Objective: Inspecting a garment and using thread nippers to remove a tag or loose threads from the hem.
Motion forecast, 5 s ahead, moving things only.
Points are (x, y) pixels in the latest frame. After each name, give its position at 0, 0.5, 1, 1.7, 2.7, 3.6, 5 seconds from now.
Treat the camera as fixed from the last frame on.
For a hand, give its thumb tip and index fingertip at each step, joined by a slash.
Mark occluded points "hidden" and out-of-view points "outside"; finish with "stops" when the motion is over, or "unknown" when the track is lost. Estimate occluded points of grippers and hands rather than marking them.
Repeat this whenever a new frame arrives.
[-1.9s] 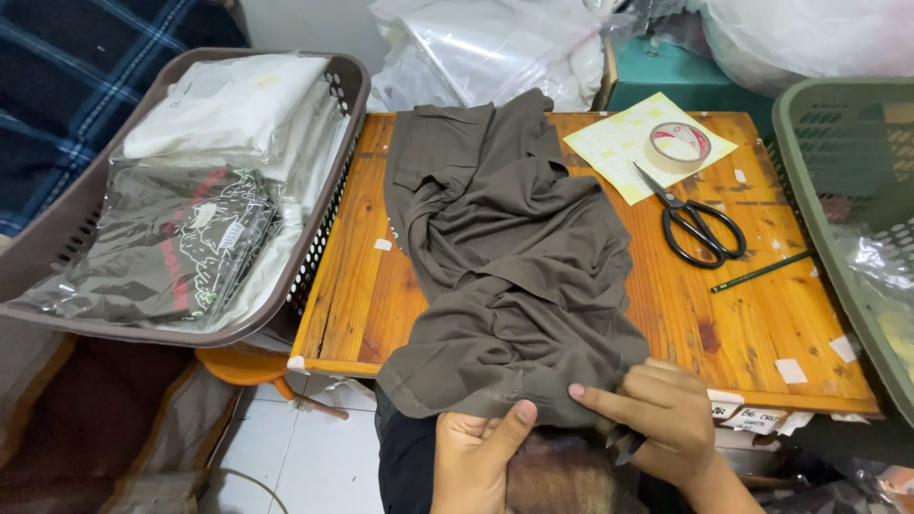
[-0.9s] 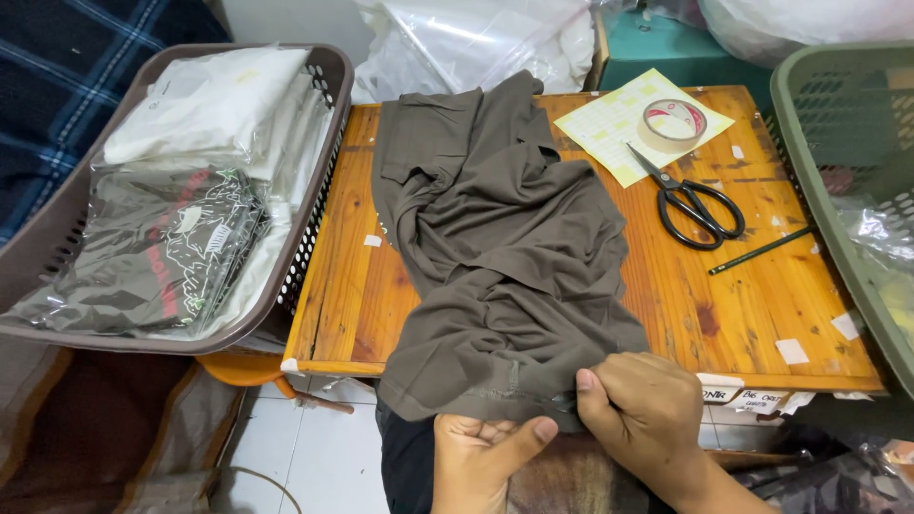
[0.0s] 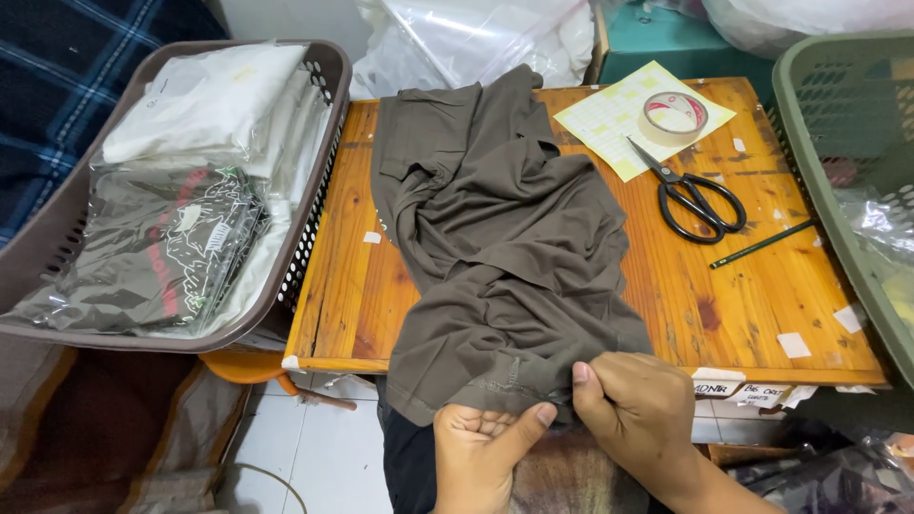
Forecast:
left hand: (555, 405)/(549, 390) (557, 405)/(554, 390) (557, 406)/(549, 391) (560, 408)/(548, 383) (563, 408)/(553, 390) (563, 410)/(553, 390) (541, 399)/(510, 440)

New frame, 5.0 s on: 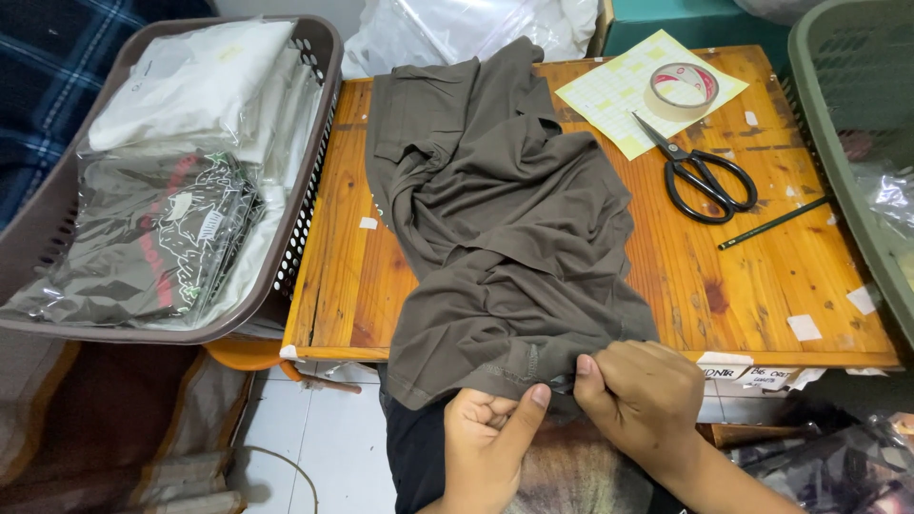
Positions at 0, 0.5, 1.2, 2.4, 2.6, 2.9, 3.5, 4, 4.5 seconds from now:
left hand: (542, 389)/(511, 431) (543, 389)/(517, 428) (545, 389)/(516, 431) (550, 392)/(514, 437) (552, 391)/(510, 440) (551, 391)/(532, 428) (550, 392)/(507, 433) stops

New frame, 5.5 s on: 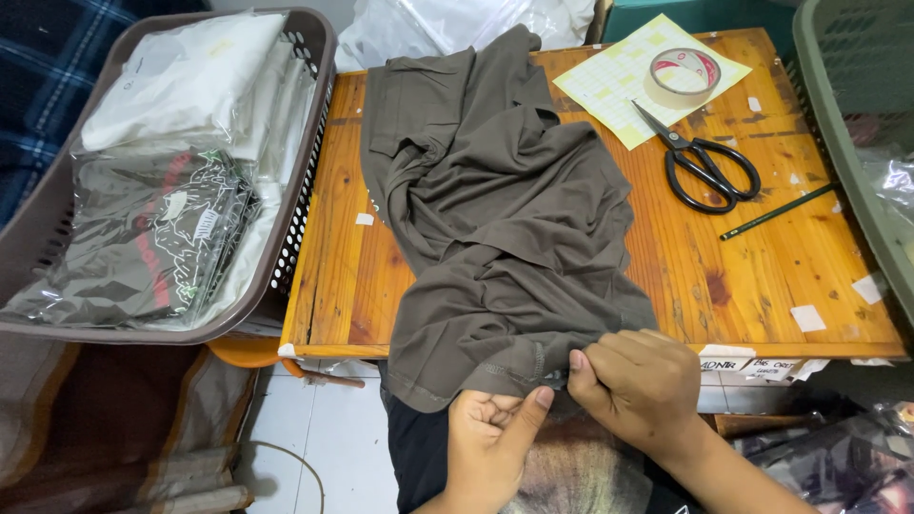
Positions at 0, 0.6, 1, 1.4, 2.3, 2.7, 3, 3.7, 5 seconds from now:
small black thread nippers: (557, 377) (556, 377) (556, 380) (556, 380) (558, 380) (556, 379) (556, 378) (630, 405) (620, 419)
left hand: (546, 391)/(504, 424) (544, 389)/(506, 427) (545, 390)/(511, 427) (545, 391)/(507, 430) (545, 391)/(514, 421) (544, 388)/(509, 420) (544, 388)/(510, 422) (551, 375)/(538, 420) (549, 371)/(502, 416)
right hand: (578, 350)/(609, 386) (578, 347)/(608, 383) (576, 347)/(604, 384) (576, 349)/(602, 385) (578, 350)/(612, 392) (577, 348)/(611, 389) (575, 345)/(609, 387) (625, 486)/(581, 358) (564, 384)/(566, 372)

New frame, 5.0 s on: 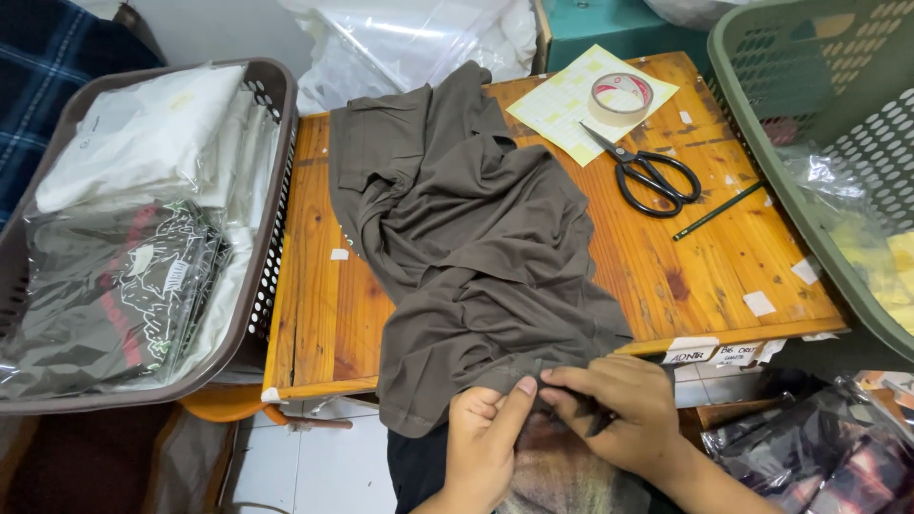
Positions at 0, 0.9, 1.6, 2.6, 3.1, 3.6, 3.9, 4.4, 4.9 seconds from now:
olive-brown T-shirt: (481, 253) (475, 252) (476, 252) (473, 252) (474, 251) (476, 251) (476, 252) (476, 251) (460, 255)
small black thread nippers: (600, 415) (597, 386) hidden hidden (541, 403) (574, 380) (582, 421) (579, 440) (572, 461)
left hand: (530, 380)/(491, 429) (532, 388)/(499, 439) (511, 386)/(543, 368) (519, 388)/(552, 379) (522, 389)/(553, 382) (518, 384)/(523, 416) (519, 384)/(541, 365) (511, 392)/(504, 360) (476, 380)/(486, 379)
right hand: (545, 389)/(545, 378) (563, 371)/(564, 386) (589, 369)/(592, 394) (551, 363)/(581, 389) (552, 358)/(583, 389) (590, 363)/(569, 390) (523, 425)/(532, 371) (538, 411)/(538, 400) (546, 502)/(519, 433)

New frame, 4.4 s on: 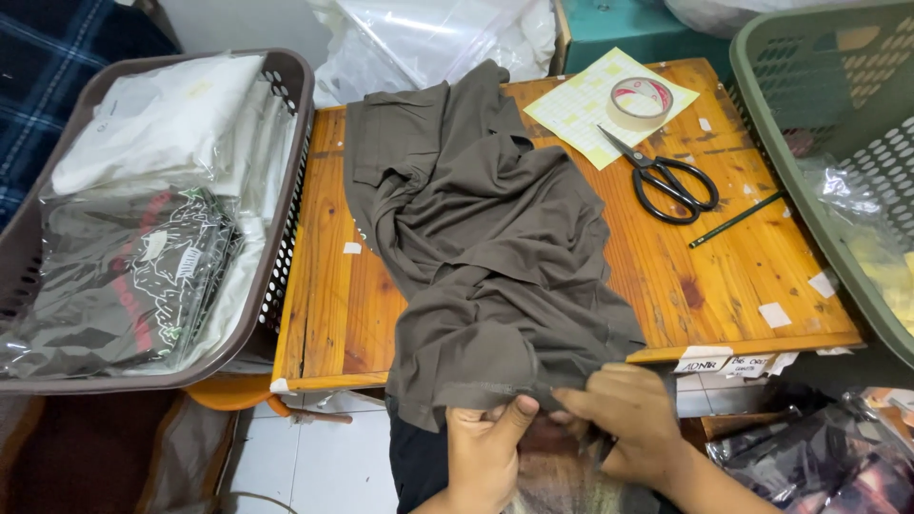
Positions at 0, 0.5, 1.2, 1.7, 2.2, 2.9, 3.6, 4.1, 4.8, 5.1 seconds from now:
small black thread nippers: (597, 444) (594, 465) hidden hidden hidden (593, 397) (643, 419) (674, 434) (729, 390) (739, 360)
left hand: (528, 393)/(520, 360) (493, 379)/(503, 379) (519, 384)/(534, 398) (525, 392)/(541, 410) (527, 391)/(539, 411) (515, 401)/(482, 445) (489, 392)/(471, 342) (502, 397)/(497, 403) (508, 414)/(511, 389) (552, 412)/(555, 401)
right hand: (556, 414)/(556, 402) (570, 506)/(538, 435) (553, 337)/(578, 367) (544, 339)/(585, 368) (549, 341)/(586, 374) (543, 461)/(571, 371) (602, 409)/(592, 378) (636, 413)/(623, 383) (684, 359)/(683, 346) (699, 339)/(696, 326)

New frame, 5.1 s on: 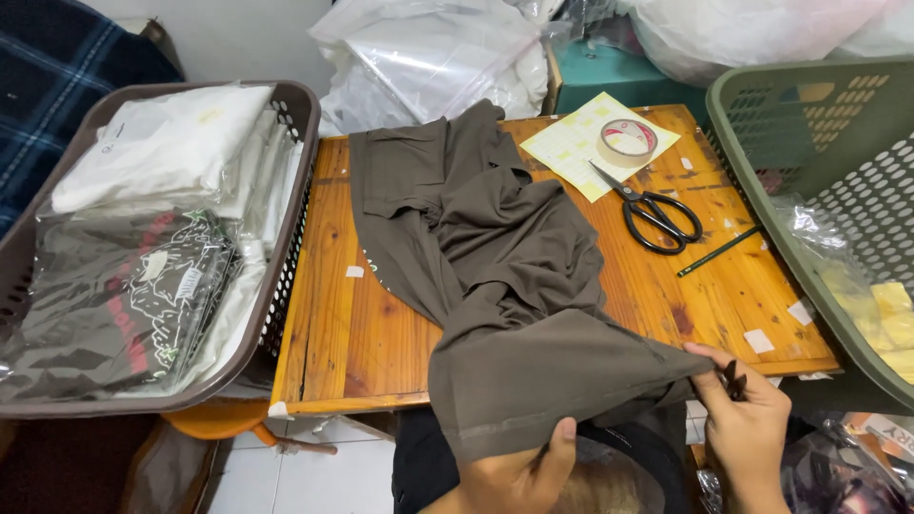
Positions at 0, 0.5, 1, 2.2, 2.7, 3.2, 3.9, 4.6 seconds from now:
small black thread nippers: (733, 380) (736, 383) hidden (725, 353) (645, 391) (673, 414) (712, 409) (659, 396)
left hand: (564, 426)/(566, 416) (589, 424)/(563, 448) (536, 448)/(534, 474) (528, 411)/(544, 388) (560, 421)/(575, 400) (477, 415)/(515, 415) (470, 407)/(507, 375) (531, 429)/(537, 382)
right hand: (695, 360)/(691, 347) (678, 387)/(723, 327) (655, 373)/(618, 361) (722, 409)/(670, 331) (594, 390)/(586, 390) (627, 409)/(628, 420) (672, 391)/(666, 396) (625, 386)/(624, 398)

